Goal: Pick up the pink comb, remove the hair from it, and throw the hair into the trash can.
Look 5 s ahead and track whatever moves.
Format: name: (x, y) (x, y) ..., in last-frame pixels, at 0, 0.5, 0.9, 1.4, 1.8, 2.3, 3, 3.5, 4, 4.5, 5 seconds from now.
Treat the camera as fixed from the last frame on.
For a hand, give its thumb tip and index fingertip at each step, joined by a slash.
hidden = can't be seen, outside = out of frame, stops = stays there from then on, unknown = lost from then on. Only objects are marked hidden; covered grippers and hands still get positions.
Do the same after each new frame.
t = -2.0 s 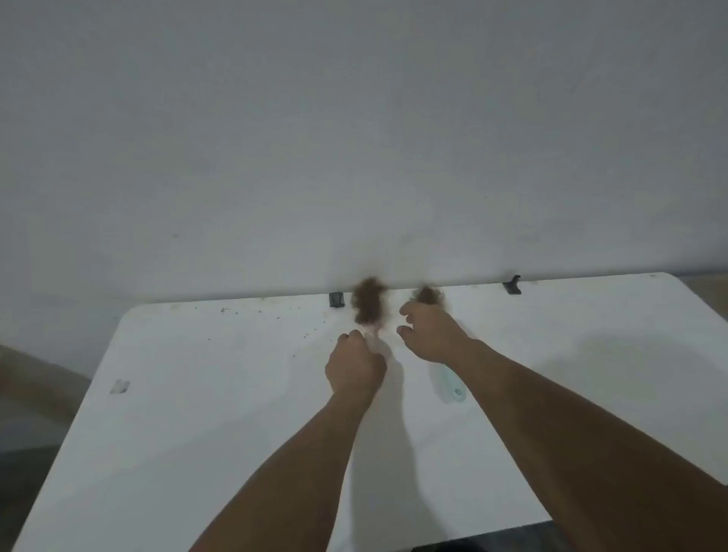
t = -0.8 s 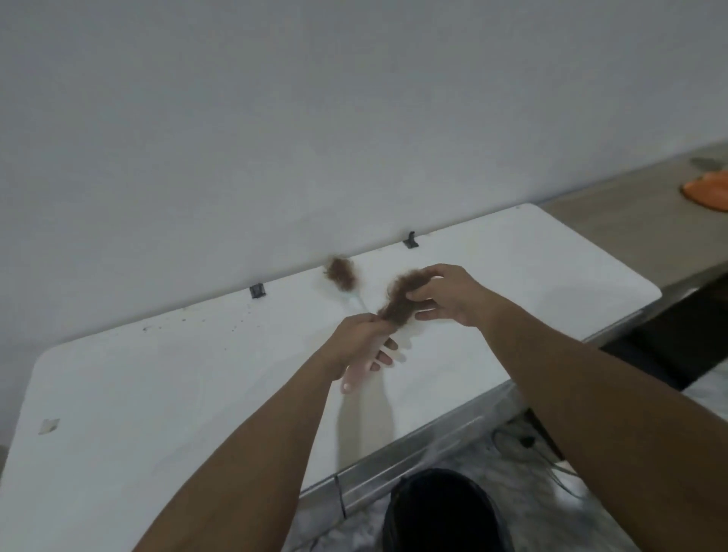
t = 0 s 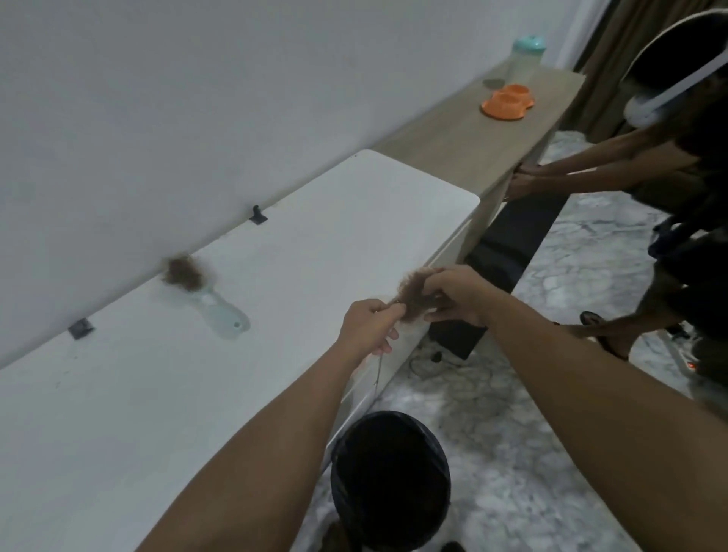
pink comb: (392, 322) (414, 373) (420, 405) (394, 476) (373, 517) (368, 531) (364, 529) (366, 531) (364, 525) (359, 520) (364, 524)
clump of brown hair: (415, 294) (441, 349) (438, 390) (415, 468) (394, 507) (396, 526) (389, 525) (394, 529) (402, 527) (384, 524) (397, 519)
left hand: (404, 305)/(397, 324) (442, 341)/(431, 368) (433, 395)/(429, 409) (411, 470)/(409, 477) (383, 500)/(390, 513) (378, 527)/(382, 527) (376, 534)/(384, 519) (382, 530)/(385, 522) (380, 518)/(381, 518) (372, 503)/(374, 509) (376, 510)/(379, 514)
right hand: (424, 294)/(416, 285) (454, 329)/(441, 332) (442, 382)/(438, 381) (425, 457)/(427, 453) (415, 496)/(414, 489) (406, 518)/(415, 512) (403, 517)/(404, 508) (399, 511)/(410, 511) (426, 522)/(425, 514) (396, 519)/(393, 523) (406, 527)/(424, 498)

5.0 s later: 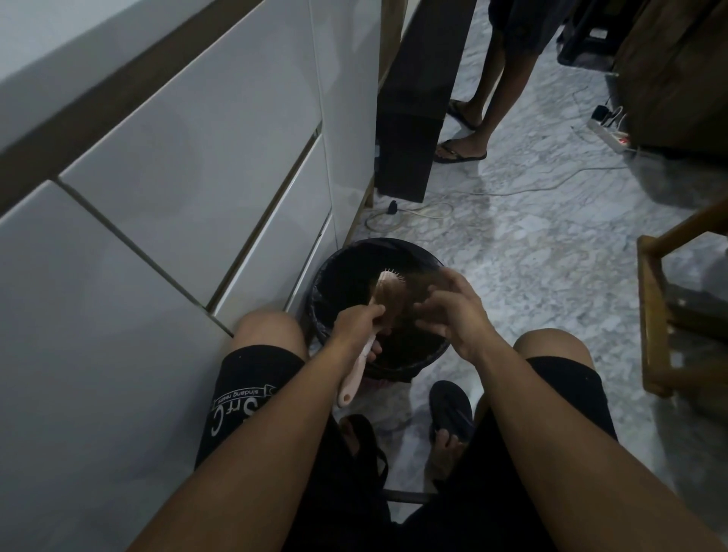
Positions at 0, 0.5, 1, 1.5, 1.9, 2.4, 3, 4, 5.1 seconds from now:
pink comb: (371, 331) (372, 328) (371, 326) (362, 322) (367, 325) (368, 328) (371, 327) (369, 315) (374, 330)
clump of brown hair: (412, 296) (426, 301) (412, 307) (419, 304) (408, 308) (418, 301) (418, 305) (436, 299) (439, 301)
left hand: (380, 308)/(386, 317) (393, 314)/(390, 327) (393, 315)/(389, 329) (381, 308)/(377, 322) (380, 312)/(384, 323) (365, 307)/(385, 320) (373, 315)/(381, 314) (386, 309)/(381, 317) (374, 304)/(387, 315)
right hand: (426, 303)/(435, 271) (446, 282)/(439, 281) (407, 300)/(404, 288) (438, 298)/(428, 283) (409, 312)/(408, 304) (427, 299)/(423, 296) (427, 305)/(431, 295) (457, 301)/(447, 286) (455, 299)/(459, 284)

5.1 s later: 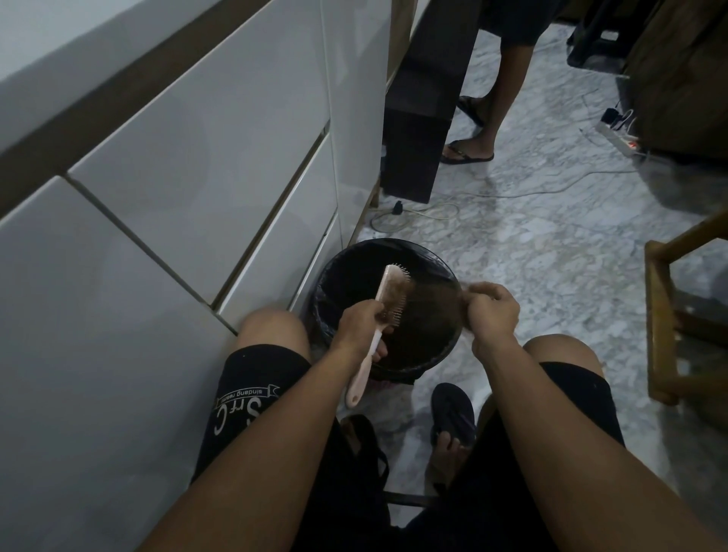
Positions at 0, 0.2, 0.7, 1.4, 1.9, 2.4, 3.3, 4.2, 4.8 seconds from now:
pink comb: (378, 330) (374, 332) (373, 331) (379, 337) (379, 333) (382, 331) (372, 323) (357, 301) (359, 283)
clump of brown hair: (444, 303) (429, 303) (451, 306) (445, 302) (434, 296) (450, 301) (443, 306) (422, 296) (422, 286)
left hand: (379, 304)/(391, 316) (398, 296)/(397, 321) (387, 294)/(385, 338) (397, 305)/(394, 337) (388, 314)/(388, 335) (391, 317)/(390, 328) (390, 307)/(381, 321) (368, 279)/(363, 293) (371, 274)/(365, 282)
right hand: (461, 301)/(465, 286) (436, 297)/(429, 283) (466, 297)/(471, 287) (459, 293)/(454, 285) (444, 287)/(442, 277) (458, 287)/(459, 279) (457, 310)/(450, 303) (427, 290)/(429, 280) (417, 280)/(426, 270)

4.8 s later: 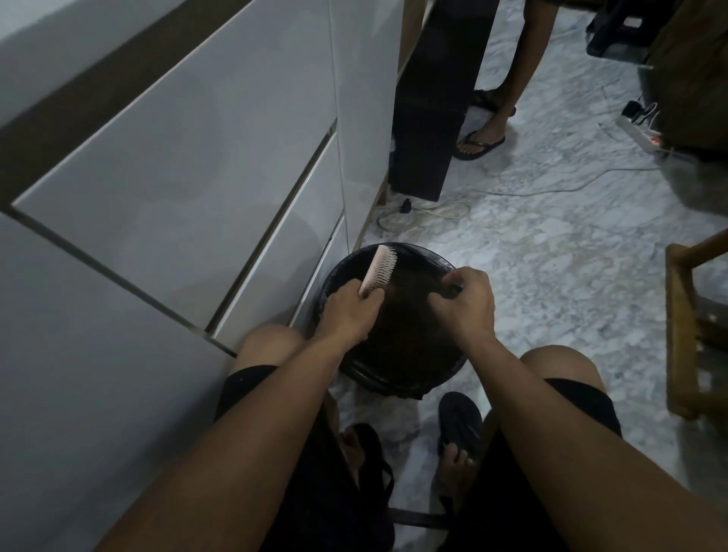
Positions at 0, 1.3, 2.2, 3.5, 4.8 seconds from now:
pink comb: (366, 298) (377, 317) (373, 322) (380, 322) (383, 320)
clump of brown hair: (435, 303) (413, 305) (423, 309) (407, 314) (421, 311)
left hand: (380, 289)/(373, 297) (378, 307)/(379, 310) (384, 296)/(378, 314) (381, 314)/(386, 309) (387, 322)/(391, 307)
right hand: (429, 295)/(439, 285) (424, 303)/(418, 294) (432, 295)/(427, 293) (407, 302)/(407, 300) (422, 298)/(425, 297)

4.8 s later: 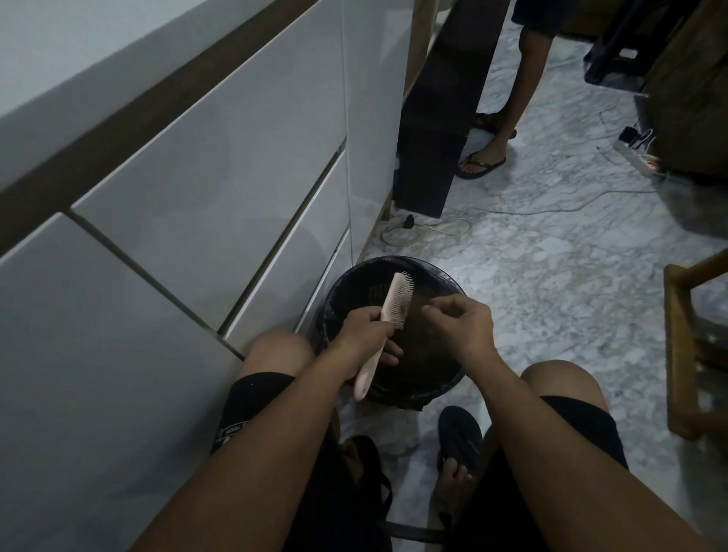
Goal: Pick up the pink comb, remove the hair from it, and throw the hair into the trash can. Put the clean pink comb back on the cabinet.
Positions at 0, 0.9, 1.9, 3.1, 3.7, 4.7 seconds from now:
pink comb: (386, 329) (380, 322) (387, 319) (379, 307) (414, 169) outside
clump of brown hair: (422, 321) (437, 316) (416, 335) hidden hidden (242, 84)
left hand: (389, 330)/(394, 317) (384, 315)/(386, 311) (392, 311)/(387, 316) (386, 305)/(381, 303) (401, 151)/(372, 94) outside
right hand: (423, 308)/(427, 308) (453, 304)/(449, 300) (413, 319)/(404, 328) (419, 315)/(432, 330) (432, 222)/(419, 198) outside

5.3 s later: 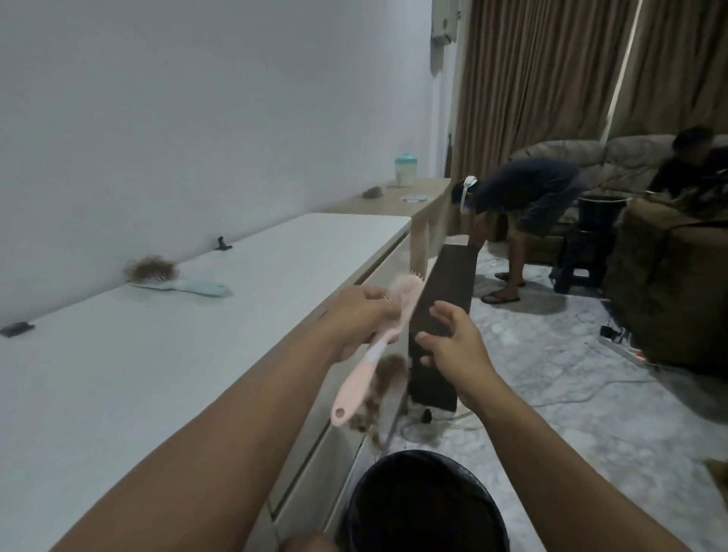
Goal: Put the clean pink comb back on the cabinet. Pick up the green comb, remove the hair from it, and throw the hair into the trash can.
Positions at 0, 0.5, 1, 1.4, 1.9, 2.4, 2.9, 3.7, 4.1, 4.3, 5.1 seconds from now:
pink comb: (382, 338) (387, 377) (350, 405) (372, 416) (414, 409) (399, 318) (231, 264) (77, 313) (93, 315) stops
green comb with hair in its bristles: (176, 285) (176, 285) (176, 285) (176, 285) (176, 285) (176, 285) (176, 285) (176, 285) (176, 285) (184, 284) (271, 261)
clump of brown hair: (382, 393) (473, 433) (459, 440) hidden hidden hidden hidden hidden hidden hidden hidden
left hand: (399, 316)/(401, 306) (397, 355)/(402, 357) (362, 383)/(359, 385) (383, 389)/(371, 381) (405, 378)/(392, 379) (364, 264)/(355, 261) (193, 225)/(202, 229) (64, 310)/(74, 316) (66, 307)/(76, 311) (71, 308)/(81, 314) (205, 259)/(209, 266)
right hand: (417, 335)/(430, 304) (462, 376)/(455, 370) (476, 430)/(476, 422) (453, 461)/(446, 464) (420, 431)/(414, 422) (416, 346)/(411, 324) (269, 282)/(260, 257) (131, 326)/(118, 320) (182, 287)/(180, 278) (195, 291)/(191, 280) (292, 275)/(284, 251)

